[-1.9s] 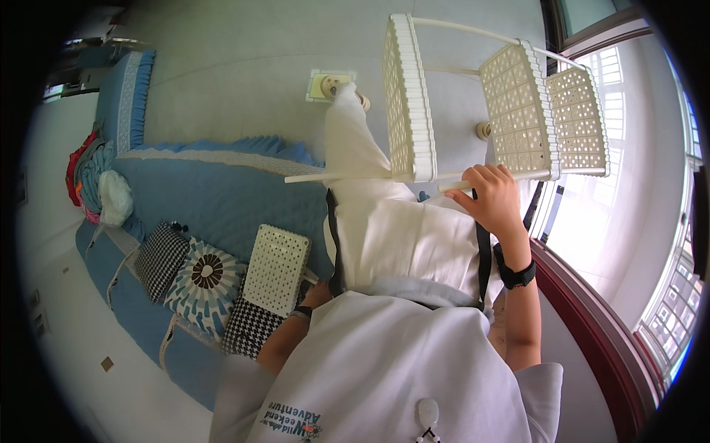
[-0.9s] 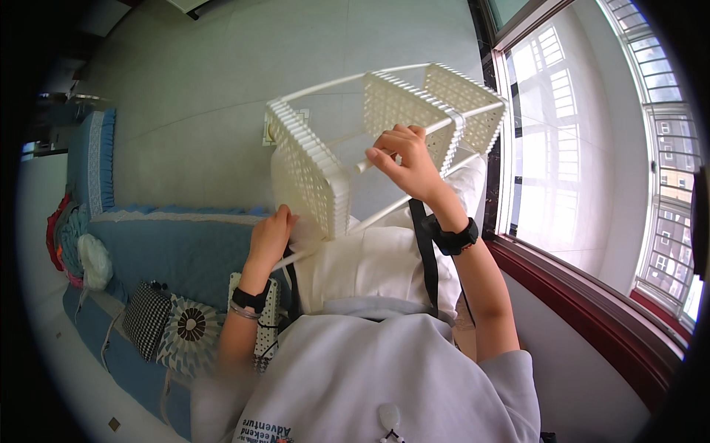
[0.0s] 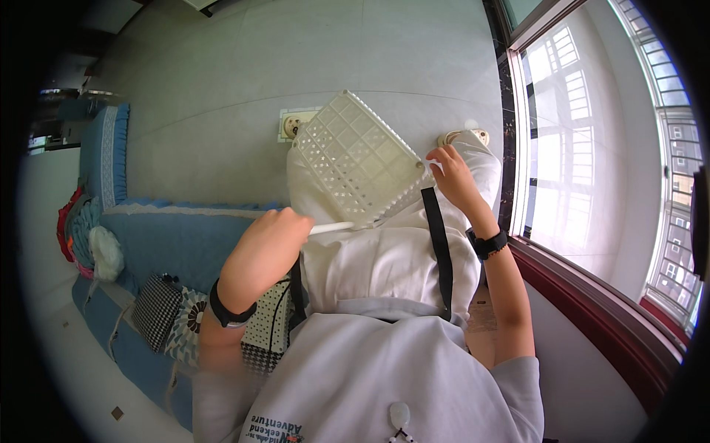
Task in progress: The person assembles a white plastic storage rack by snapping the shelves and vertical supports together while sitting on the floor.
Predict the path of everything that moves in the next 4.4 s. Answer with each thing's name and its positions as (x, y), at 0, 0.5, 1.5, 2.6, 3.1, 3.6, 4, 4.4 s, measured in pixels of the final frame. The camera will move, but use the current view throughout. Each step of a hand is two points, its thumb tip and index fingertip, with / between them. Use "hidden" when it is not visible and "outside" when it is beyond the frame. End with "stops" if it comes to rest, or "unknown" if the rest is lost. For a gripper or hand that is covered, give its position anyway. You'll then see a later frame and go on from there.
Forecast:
white plastic three-tier storage rack: (361, 161) (375, 138) (389, 120) (382, 120) (350, 144) stops
white plastic support rod: (316, 229) (371, 165) (439, 131) (368, 89) (358, 109) (241, 221) (297, 281) (295, 278)
left hand: (304, 237)/(295, 236) (365, 174)/(362, 155) (403, 156)/(391, 131) (387, 160)/(350, 140) (358, 122)/(355, 115) (242, 212)/(245, 213) (301, 284)/(295, 285) (297, 283)/(291, 278)
right hand: (430, 165)/(428, 159) (357, 186)/(359, 178) (422, 111)/(421, 132) (372, 127)/(383, 134) (382, 152)/(378, 130) (448, 172)/(446, 160) (458, 192)/(455, 187) (457, 193)/(455, 190)

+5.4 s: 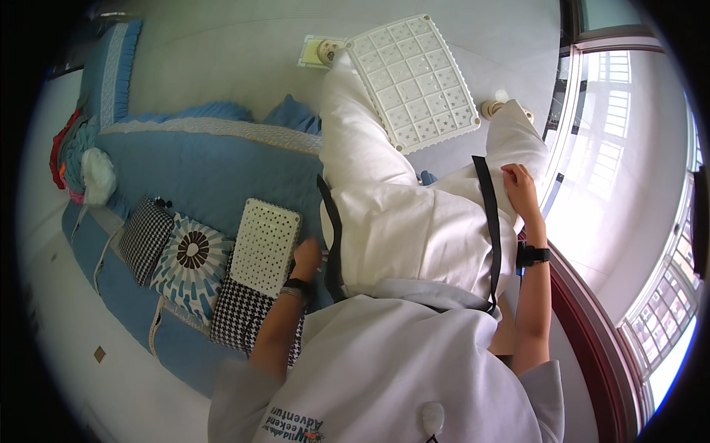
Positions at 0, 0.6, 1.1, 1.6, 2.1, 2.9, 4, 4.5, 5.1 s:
white plastic three-tier storage rack: (412, 85) (409, 79) (481, 84) (456, 101) (414, 76) (556, 102) (637, 166) (594, 153) (561, 159)
left hand: (313, 245)/(311, 239) (338, 131)/(341, 125) (388, 124)/(391, 94) (433, 203)/(426, 129) (425, 234)/(415, 156) (404, 51)/(381, 35) (427, 170)/(427, 151) (362, 154)/(378, 137) (336, 186)/(337, 178)
right hand: (506, 173)/(504, 169) (452, 104)/(456, 100) (457, 69)/(467, 62) (442, 197)/(437, 156) (460, 89)/(472, 74) (525, 168)/(546, 170) (554, 197)/(594, 144) (528, 213)/(572, 165) (509, 234)/(549, 193)

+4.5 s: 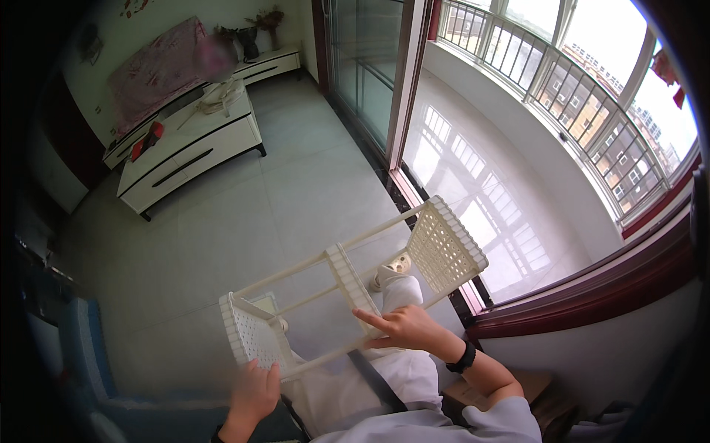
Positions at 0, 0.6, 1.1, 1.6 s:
white plastic three-tier storage rack: (353, 293) (354, 310) (349, 316) (345, 322)
left hand: (275, 380)/(275, 370) (277, 401)/(274, 397) (275, 408)/(277, 398) (280, 407)/(291, 395)
right hand: (368, 347)/(355, 309) (374, 364)/(358, 332) (378, 365)/(363, 336) (389, 367)/(374, 336)

